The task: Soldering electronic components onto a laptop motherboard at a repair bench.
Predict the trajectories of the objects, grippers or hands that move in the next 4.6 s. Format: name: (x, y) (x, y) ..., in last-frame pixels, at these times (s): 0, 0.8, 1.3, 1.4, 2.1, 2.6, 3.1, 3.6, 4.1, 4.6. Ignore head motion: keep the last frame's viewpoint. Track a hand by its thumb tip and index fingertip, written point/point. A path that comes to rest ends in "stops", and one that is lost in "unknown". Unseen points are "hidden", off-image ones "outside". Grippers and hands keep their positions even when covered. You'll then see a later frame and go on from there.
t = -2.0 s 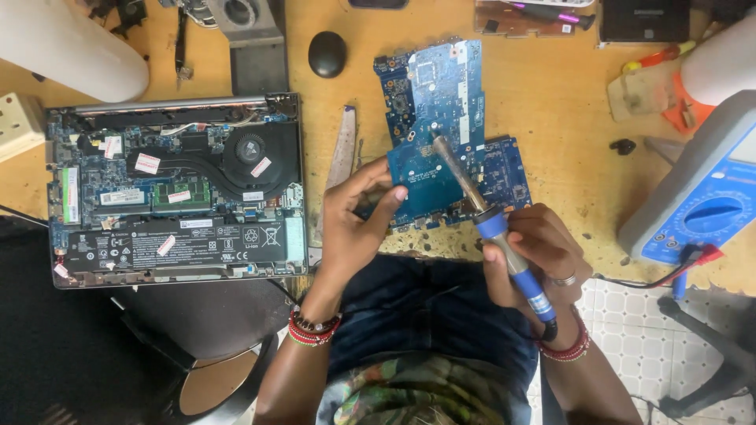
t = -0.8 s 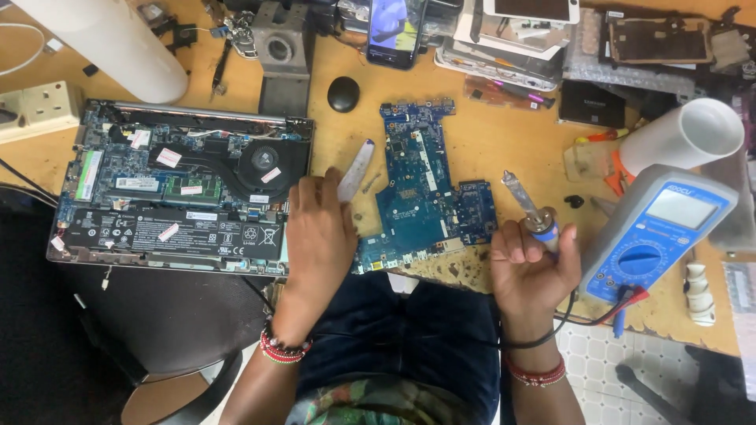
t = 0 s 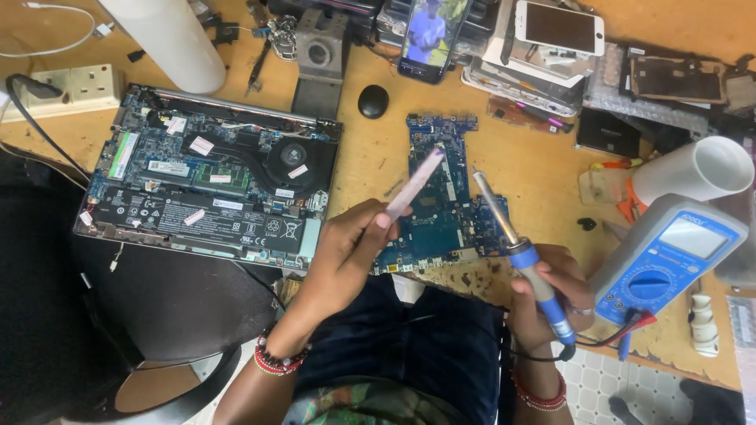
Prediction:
blue-handled soldering iron: (523, 257) (485, 270) (497, 268) (502, 266) (527, 255) (523, 247) (517, 248) (515, 252) (528, 256) (502, 268)
flat tapered file: (403, 198) (409, 204) (414, 207) (414, 207) (427, 218) (429, 219) (427, 217) (424, 213) (422, 211) (407, 208)
left hand: (385, 215)/(392, 246) (389, 218)/(408, 237) (396, 223)/(410, 236) (396, 223)/(403, 244) (401, 232)/(419, 250) (403, 239)/(421, 248) (401, 236)/(419, 246) (403, 232)/(421, 243) (400, 231)/(421, 242) (385, 223)/(409, 240)
right hand: (518, 279)/(547, 269) (482, 294)/(505, 279) (501, 289)/(522, 277) (505, 288)/(525, 277) (558, 262)/(557, 263) (551, 241)/(536, 266) (542, 241)/(532, 267) (539, 248)/(535, 274) (554, 258)/(552, 269) (497, 290)/(519, 286)

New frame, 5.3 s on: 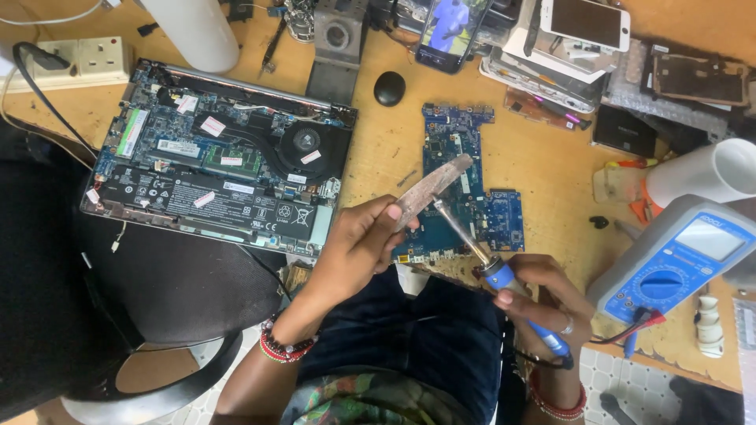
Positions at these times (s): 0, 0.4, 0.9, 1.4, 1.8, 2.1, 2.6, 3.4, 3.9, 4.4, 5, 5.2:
blue-handled soldering iron: (499, 275) (497, 270) (497, 277) (561, 267) (579, 270) (579, 258) (521, 304) (488, 310) (494, 289) (489, 285) (492, 262) (492, 257)
flat tapered file: (416, 198) (417, 198) (417, 198) (413, 182) (394, 195) (407, 215) (400, 231) (393, 239) stops
left hand: (397, 206)/(416, 230) (397, 207)/(416, 231) (397, 208)/(418, 230) (394, 204)/(420, 198) (394, 195)/(391, 186) (399, 214)/(410, 199) (399, 213)/(412, 212) (391, 218)/(404, 226) (389, 214)/(403, 226) (386, 210)/(401, 223) (389, 215)/(404, 227) (386, 216)/(400, 231)
right hand: (493, 290)/(505, 294) (493, 288)/(504, 290) (489, 290)/(505, 294) (550, 296)/(574, 288) (569, 303)/(597, 292) (594, 283)/(601, 265) (533, 326)/(544, 318) (497, 330)/(499, 322) (511, 312)/(514, 294) (517, 283)/(507, 291) (515, 248)/(510, 270) (516, 246)/(506, 262)

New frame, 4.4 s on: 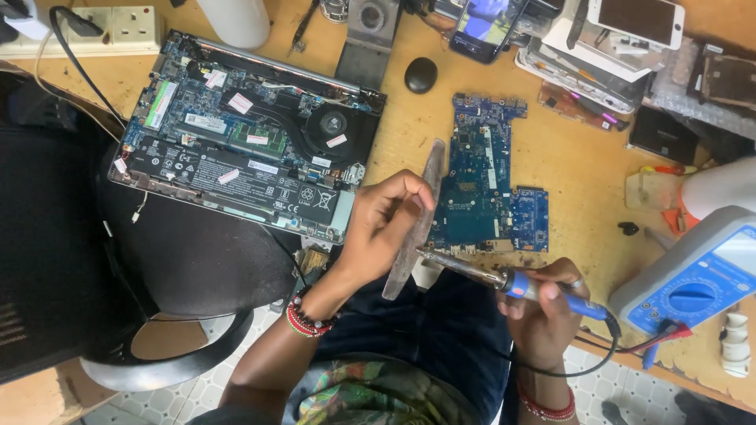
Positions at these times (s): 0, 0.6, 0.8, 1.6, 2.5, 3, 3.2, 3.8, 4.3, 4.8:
blue-handled soldering iron: (516, 283) (518, 261) (519, 256) (518, 293) (573, 281) (600, 250) (600, 246) (586, 250) (567, 270) (550, 272)
flat tapered file: (421, 222) (424, 226) (423, 227) (418, 223) (396, 190) (395, 184) stops
teal L-shaped motherboard: (474, 195) (474, 195) (474, 195) (474, 195) (474, 195) (474, 195) (474, 195) (491, 181) (512, 182) (510, 177)
left hand: (418, 199)/(432, 213) (420, 204)/(435, 217) (418, 205)/(431, 221) (414, 198)/(427, 217) (390, 176)/(406, 175) (413, 190)/(413, 165) (465, 259)/(447, 180) (448, 250)/(447, 166) (453, 242)/(459, 194) (458, 239)/(458, 198)
right hand: (547, 283)/(535, 291) (544, 248)/(537, 270) (545, 246)/(534, 261) (537, 320)/(540, 297) (594, 299)/(597, 291) (622, 271)/(625, 265) (612, 269)/(623, 265) (573, 269)/(597, 261) (548, 293)/(582, 293) (531, 294)/(562, 292)

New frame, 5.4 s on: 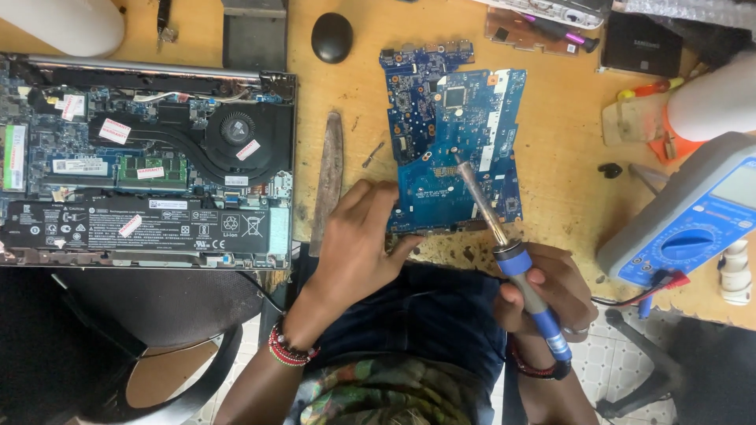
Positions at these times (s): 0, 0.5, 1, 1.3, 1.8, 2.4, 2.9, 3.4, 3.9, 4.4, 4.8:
right hand: (501, 292)/(530, 282) (492, 285)/(518, 274) (488, 285)/(510, 270) (488, 286)/(515, 276) (488, 288)/(516, 278) (490, 288)/(514, 273) (488, 288)/(511, 271) (488, 289)/(509, 272) (488, 288)/(513, 274) stops

